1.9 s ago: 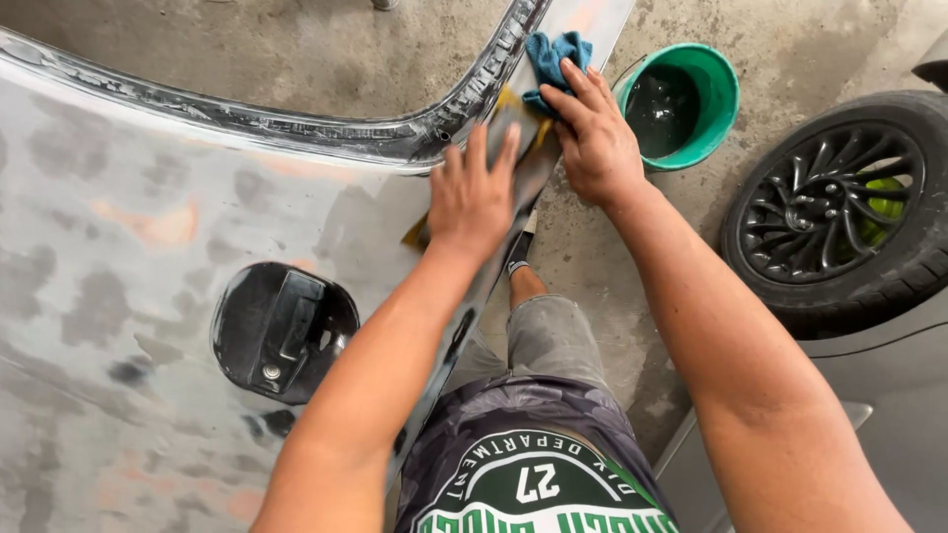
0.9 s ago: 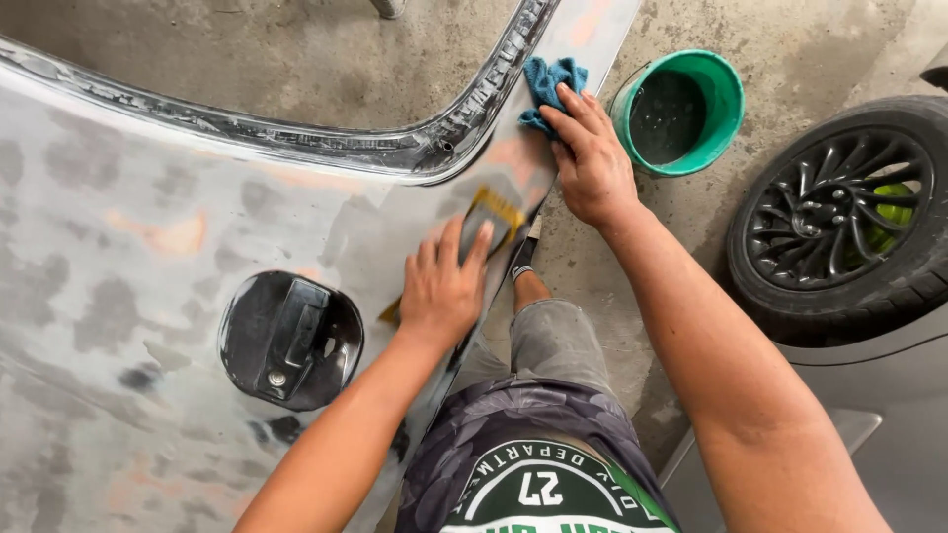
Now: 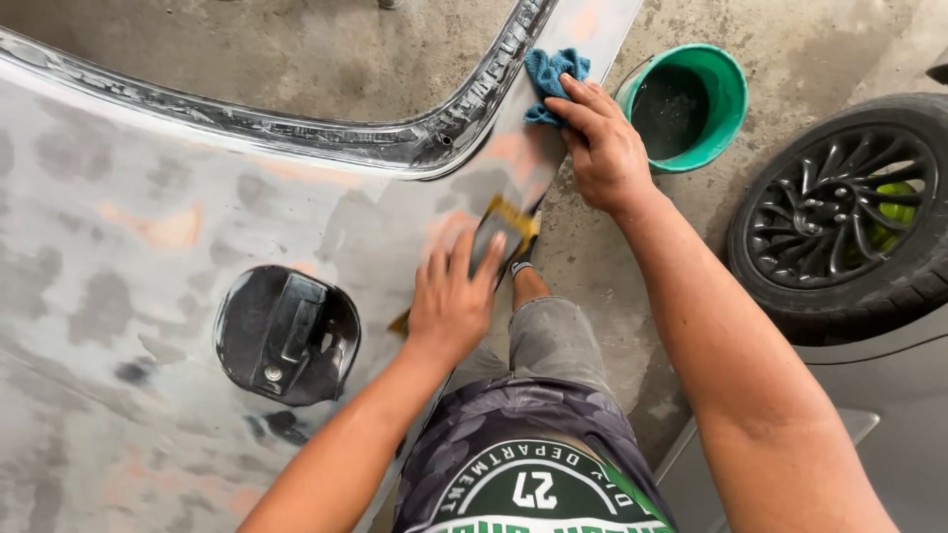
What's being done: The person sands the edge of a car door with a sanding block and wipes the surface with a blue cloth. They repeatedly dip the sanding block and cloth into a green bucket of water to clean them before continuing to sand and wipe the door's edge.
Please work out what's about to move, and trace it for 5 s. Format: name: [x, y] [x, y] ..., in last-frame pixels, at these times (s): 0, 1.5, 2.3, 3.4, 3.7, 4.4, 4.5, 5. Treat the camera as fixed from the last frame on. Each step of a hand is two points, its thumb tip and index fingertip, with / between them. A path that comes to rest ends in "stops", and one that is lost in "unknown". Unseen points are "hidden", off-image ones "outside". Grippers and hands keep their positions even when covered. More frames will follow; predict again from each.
dark sanding block with yellow sandpaper: [468, 272] [447, 250] [451, 195] [483, 203] [460, 282] [472, 198] [467, 208] [461, 201]
blue cloth: [555, 83] [556, 86] [553, 86] [550, 90] [548, 89] [545, 97] stops
left hand: [485, 274]/[499, 230] [465, 261]/[473, 217] [477, 200]/[483, 156] [499, 214]/[509, 169] [486, 287]/[494, 244] [490, 207]/[496, 157] [484, 210]/[493, 162] [479, 205]/[491, 154]
right hand: [565, 130]/[548, 99] [567, 135]/[551, 105] [564, 139]/[548, 108] [562, 141]/[545, 110] [561, 140]/[543, 108] [555, 149]/[537, 117] stops

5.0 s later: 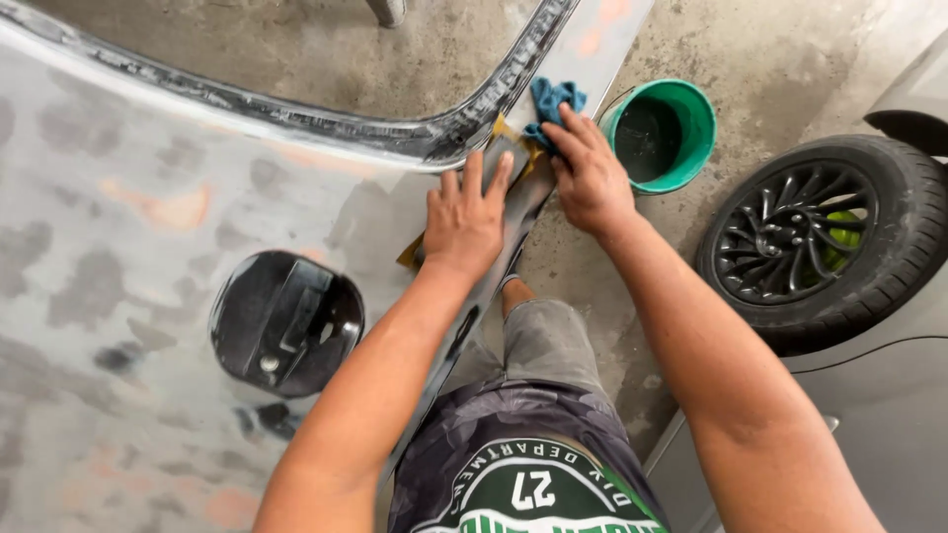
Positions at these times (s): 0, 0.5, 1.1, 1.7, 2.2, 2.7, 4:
dark sanding block with yellow sandpaper: [472, 200] [353, 315] [466, 197] [451, 236] [489, 226] [512, 216] [499, 206]
blue cloth: [554, 113] [406, 284] [545, 192] [540, 241] [546, 255] [578, 249] [456, 251]
left hand: [489, 205]/[504, 157] [381, 322]/[355, 279] [495, 212]/[503, 165] [476, 248]/[485, 199] [507, 239]/[526, 193] [528, 221]/[549, 180] [468, 251]/[473, 224]
right hand: [559, 161]/[549, 125] [416, 314]/[403, 277] [536, 228]/[538, 202] [521, 264]/[539, 242] [535, 278]/[543, 259] [565, 264]/[577, 248] [497, 253]/[479, 231]

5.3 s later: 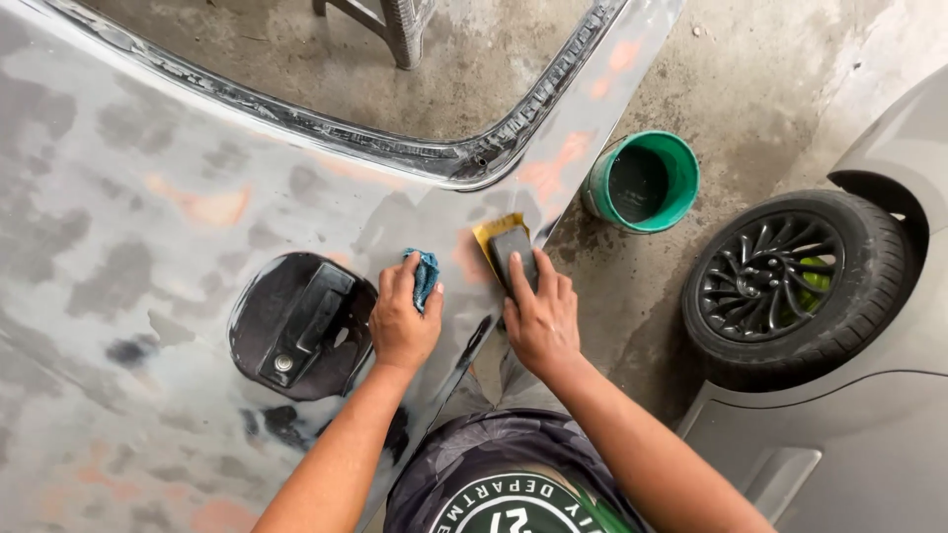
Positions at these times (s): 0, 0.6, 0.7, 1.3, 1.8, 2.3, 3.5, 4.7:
dark sanding block with yellow sandpaper: [523, 286] [526, 283] [546, 218] [556, 165] [556, 175] [542, 208] [597, 74] [521, 253]
blue cloth: [422, 278] [428, 281] [429, 279] [449, 276] [449, 263] [454, 261] [506, 197] [414, 263]
left hand: [440, 286]/[415, 252] [445, 289]/[419, 254] [446, 291]/[421, 255] [455, 299]/[429, 247] [466, 294]/[442, 252] [464, 291]/[445, 248] [515, 222]/[493, 182] [434, 295]/[418, 254]
right hand: [510, 306]/[514, 257] [518, 297]/[522, 249] [534, 236]/[543, 187] [541, 183]/[555, 129] [541, 195]/[550, 142] [541, 230]/[534, 182] [580, 107]/[589, 49] [519, 276]/[508, 229]

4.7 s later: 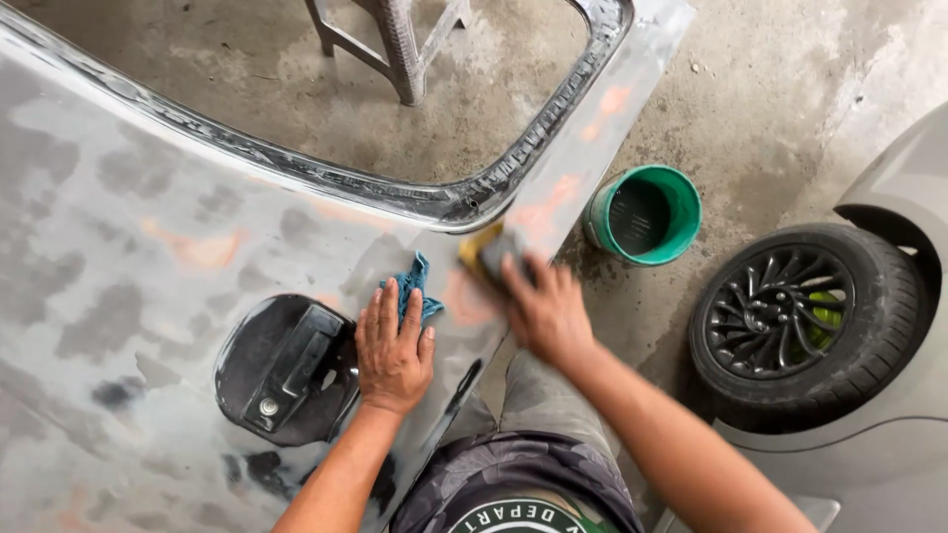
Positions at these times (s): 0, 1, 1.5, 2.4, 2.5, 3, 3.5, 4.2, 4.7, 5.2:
dark sanding block with yellow sandpaper: [518, 284] [516, 308] [525, 264] [572, 192] [559, 216] [576, 183] [573, 195] [704, 129] [696, 125] [665, 78]
blue cloth: [410, 293] [418, 292] [416, 290] [420, 289] [420, 294] [423, 291] [451, 277] [601, 55] [566, 161] [447, 284]
left hand: [430, 326]/[415, 284] [437, 332]/[420, 288] [436, 331]/[416, 287] [437, 331]/[417, 287] [436, 331]/[417, 286] [439, 332]/[419, 288] [483, 332]/[472, 284] [633, 102]/[623, 58] [579, 213]/[584, 169] [471, 334]/[461, 289]
right hand: [516, 306]/[506, 260] [507, 328]/[503, 282] [515, 282]/[519, 232] [557, 218]/[563, 166] [548, 230]/[557, 179] [561, 202]/[573, 152] [565, 217]/[569, 166] [689, 151]/[705, 106] [684, 145]/[693, 101] [647, 93]/[658, 42]

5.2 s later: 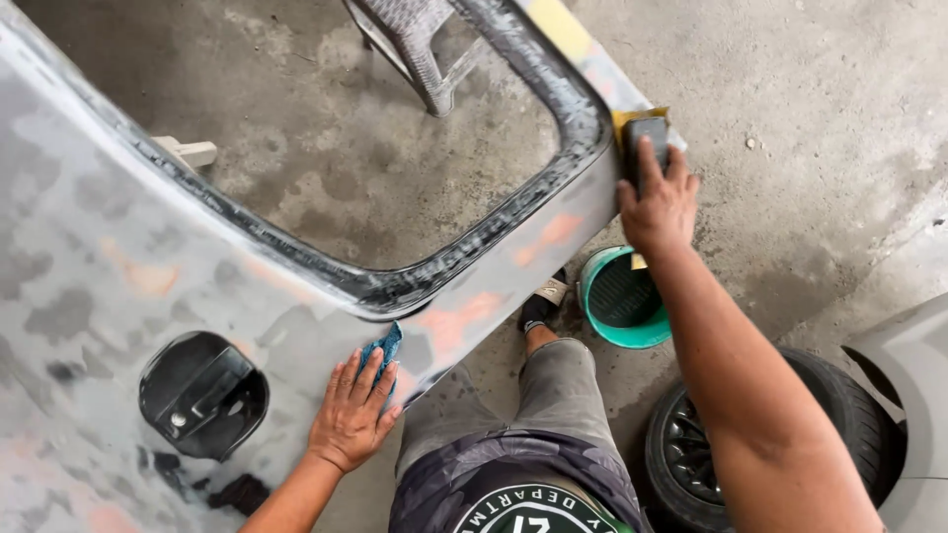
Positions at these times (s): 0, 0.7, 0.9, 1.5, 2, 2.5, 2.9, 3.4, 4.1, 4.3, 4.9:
dark sanding block with yellow sandpaper: [647, 175] [495, 306] [460, 367] [436, 410] [486, 338] [512, 286] [525, 318] [609, 256] [620, 240] [596, 214] [487, 104]
blue cloth: [381, 354] [354, 332] [351, 336] [349, 338] [345, 337] [371, 334] [459, 302] [543, 236] [545, 238] [549, 243] [553, 222]
left hand: [396, 408]/[392, 363] [380, 381]/[362, 335] [375, 382]/[360, 337] [376, 383]/[359, 339] [372, 385]/[356, 340] [400, 386]/[382, 338] [494, 359]/[475, 311] [571, 293]/[557, 247] [563, 305]/[555, 256] [564, 307]/[559, 262] [578, 257]/[561, 227]
right hand: [626, 187]/[645, 135] [478, 310]/[485, 269] [445, 375]/[451, 335] [426, 425]/[421, 382] [472, 344]/[476, 302] [498, 292]/[496, 247] [520, 336]/[507, 293] [593, 276]/[593, 232] [603, 262]/[605, 217] [585, 236]/[581, 192] [491, 130]/[469, 95]

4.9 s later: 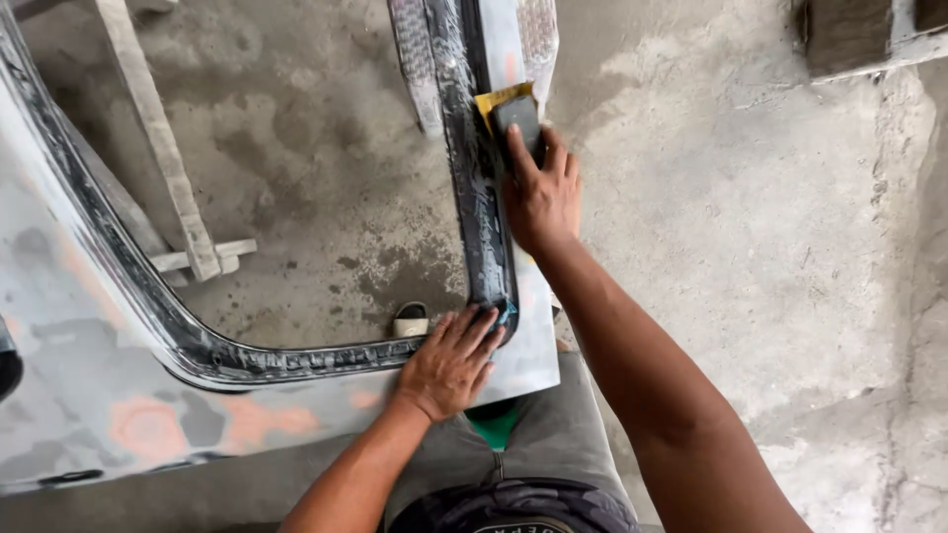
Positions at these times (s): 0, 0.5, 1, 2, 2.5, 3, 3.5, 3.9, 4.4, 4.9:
dark sanding block with yellow sandpaper: [524, 154] [533, 236] [554, 325] [523, 158] [550, 256] [568, 334] [547, 220] [551, 214] [569, 332] [548, 266]
blue cloth: [496, 314] [497, 316] [490, 289] [498, 265] [493, 250] [500, 244] [492, 246] [495, 242] [497, 236] [491, 250]
left hand: [492, 367]/[499, 325] [503, 364]/[506, 324] [504, 323]/[507, 289] [506, 315]/[506, 271] [504, 288]/[502, 241] stops
right hand: [508, 181]/[514, 131] [519, 254]/[516, 212] [541, 341]/[542, 303] [511, 184]/[508, 140] [530, 278]/[536, 238] [550, 356]/[554, 316] [532, 241]/[533, 198] [533, 229]/[537, 188] [554, 351]/[555, 313] [535, 290]/[532, 246]

